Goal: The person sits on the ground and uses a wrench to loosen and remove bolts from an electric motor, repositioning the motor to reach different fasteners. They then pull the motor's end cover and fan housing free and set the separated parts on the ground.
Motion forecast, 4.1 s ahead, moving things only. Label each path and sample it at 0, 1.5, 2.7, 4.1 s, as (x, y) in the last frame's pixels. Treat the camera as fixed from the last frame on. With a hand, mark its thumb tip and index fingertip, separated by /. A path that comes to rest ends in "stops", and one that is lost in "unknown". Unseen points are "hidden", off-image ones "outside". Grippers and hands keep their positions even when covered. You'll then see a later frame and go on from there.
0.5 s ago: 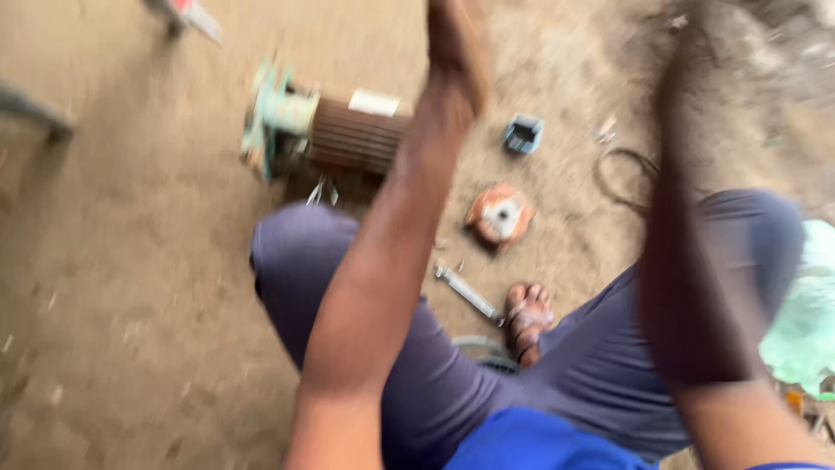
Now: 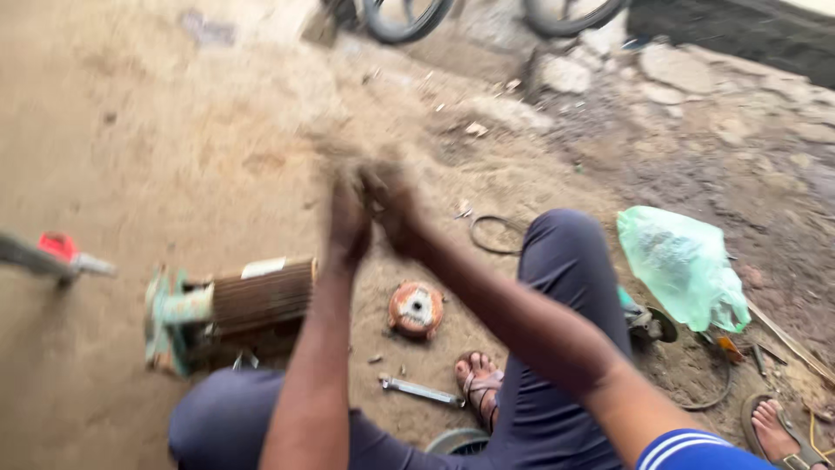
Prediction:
left hand: (327, 169)/(327, 139) (495, 373)/(531, 345) outside/(566, 425) (525, 446)/(539, 368)
right hand: (388, 152)/(370, 160) outside/(611, 461) (616, 463)/(598, 445) (645, 468)/(618, 458)

